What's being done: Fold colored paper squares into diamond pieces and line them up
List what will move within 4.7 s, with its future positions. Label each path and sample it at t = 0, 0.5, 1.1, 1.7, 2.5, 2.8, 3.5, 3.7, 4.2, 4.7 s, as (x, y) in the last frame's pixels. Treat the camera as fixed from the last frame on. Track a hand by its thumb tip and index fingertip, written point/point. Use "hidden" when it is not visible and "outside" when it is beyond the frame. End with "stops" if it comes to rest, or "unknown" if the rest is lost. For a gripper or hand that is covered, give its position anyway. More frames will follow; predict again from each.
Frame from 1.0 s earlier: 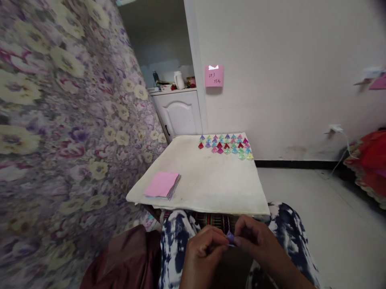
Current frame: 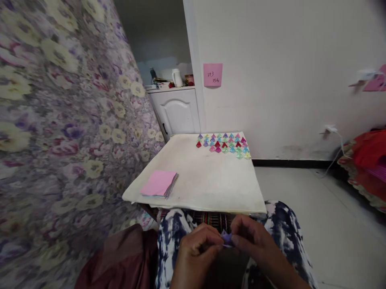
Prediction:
purple folded paper piece: (227, 238) (226, 238) (226, 239) (224, 236) (230, 240) (229, 237) (227, 237) (224, 231) stops
left hand: (221, 246)/(225, 251) (223, 246)/(226, 250) (219, 247)/(222, 251) (217, 244)/(223, 247) (219, 247)/(227, 250) (220, 245)/(226, 249) (220, 246)/(226, 246) (218, 241)/(224, 228) (220, 240)/(228, 246) (221, 236)/(219, 228)
right hand: (230, 238)/(236, 240) (229, 239)/(232, 240) (234, 233)/(237, 236) (234, 235)/(231, 228) (241, 237)/(235, 232) (241, 233)/(233, 237) (235, 238)/(230, 241) (236, 236)/(230, 237) (233, 238)/(227, 242) (235, 237)/(230, 239)

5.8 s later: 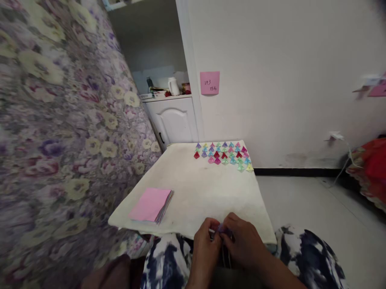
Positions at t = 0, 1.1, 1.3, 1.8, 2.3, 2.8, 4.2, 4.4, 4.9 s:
purple folded paper piece: (221, 230) hidden hidden hidden (224, 209) (226, 209) stops
left hand: (218, 233)/(221, 229) (217, 206)/(221, 206) (217, 206)/(220, 206) (216, 207)/(221, 207) (218, 209)/(222, 208) (221, 212)/(226, 210) (225, 212)/(228, 210) (223, 206)/(226, 212) (223, 210)/(229, 207)
right hand: (227, 234)/(224, 235) (224, 208)/(221, 208) (224, 208)/(222, 209) (223, 207)/(221, 209) (229, 211)/(225, 210) (229, 211)/(227, 211) (235, 213)/(229, 204) (237, 210)/(227, 202) (235, 209)/(228, 203)

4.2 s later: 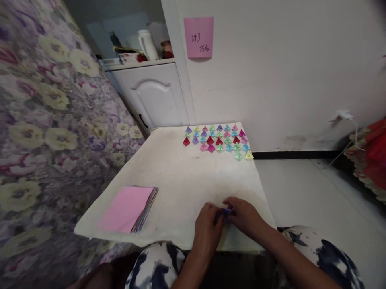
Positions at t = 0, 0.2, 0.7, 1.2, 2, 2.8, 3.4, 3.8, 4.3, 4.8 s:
purple folded paper piece: (225, 212) (225, 212) (225, 212) (223, 210) (216, 205) (212, 208) (214, 208) hidden hidden hidden
left hand: (220, 216)/(224, 214) (217, 211)/(222, 217) (217, 214)/(225, 210) (218, 213)/(222, 216) (212, 210)/(217, 203) (211, 209)/(216, 212) (211, 209)/(214, 215) (212, 209)/(214, 215) stops
right hand: (233, 216)/(224, 204) (235, 212)/(223, 202) (232, 211)/(223, 203) (229, 210)/(222, 207) (221, 211)/(214, 200) (218, 205)/(217, 208) (218, 205)/(218, 208) (216, 205)/(217, 207) (214, 205)/(216, 209) (214, 206)/(213, 209)

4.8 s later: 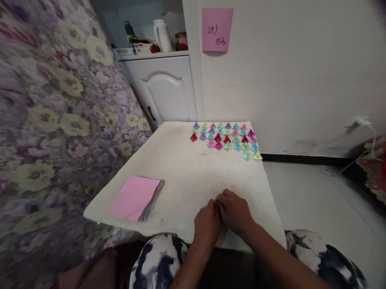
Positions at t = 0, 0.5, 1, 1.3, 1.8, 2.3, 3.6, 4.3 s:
purple folded paper piece: hidden hidden (225, 210) (226, 210) (226, 208) (227, 210) (223, 205) (220, 204)
left hand: (216, 205)/(217, 209) (217, 207)/(217, 210) (213, 208)/(215, 207) (218, 207)/(220, 203) (219, 209)/(222, 204) (218, 204)/(224, 198) (218, 201)/(222, 197) (217, 200)/(220, 195)
right hand: (220, 203)/(219, 206) (221, 202)/(220, 204) (239, 205)/(231, 200) (237, 205)/(231, 204) (232, 209)/(230, 205) (234, 217)/(227, 198) (236, 205)/(224, 203) (230, 208)/(224, 208)

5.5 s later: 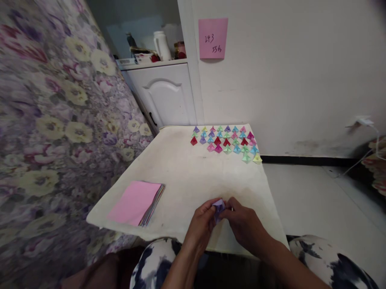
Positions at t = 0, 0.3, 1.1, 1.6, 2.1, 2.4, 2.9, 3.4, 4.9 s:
left hand: (219, 206)/(222, 199) (218, 207)/(221, 200) (219, 208)/(221, 203) (219, 210)/(221, 204) (206, 206)/(211, 201) (206, 214)/(211, 209) (207, 223)/(215, 218) (209, 219)/(216, 220) (211, 219)/(219, 218)
right hand: (230, 217)/(219, 218) (229, 218)/(217, 219) (224, 221)/(217, 225) (222, 222)/(217, 227) (221, 219)/(215, 217) (220, 223)/(213, 217) (220, 223)/(212, 217) (229, 213)/(221, 207) (220, 213)/(214, 212)

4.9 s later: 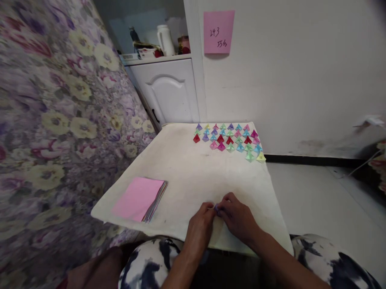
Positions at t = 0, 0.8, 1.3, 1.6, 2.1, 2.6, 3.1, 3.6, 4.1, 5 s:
purple folded paper piece: (217, 210) (217, 209) (218, 208) (218, 208) (218, 210) (218, 211) (218, 210) (219, 211) (219, 210) (211, 188)
left hand: (214, 216)/(222, 216) (211, 215)/(218, 211) (213, 215)/(216, 220) (213, 214)/(215, 220) (212, 217)/(219, 219) (211, 218)/(216, 223) (211, 219)/(219, 222) (210, 220)/(219, 220) (208, 217)/(218, 204) (203, 195)/(207, 189)
right hand: (223, 211)/(217, 210) (223, 215)/(217, 215) (223, 214)/(218, 217) (224, 215)/(219, 217) (226, 210)/(220, 209) (222, 209)/(219, 214) (220, 207)/(219, 211) (223, 209)/(222, 212) (223, 210)/(222, 212) (234, 206)/(230, 205)

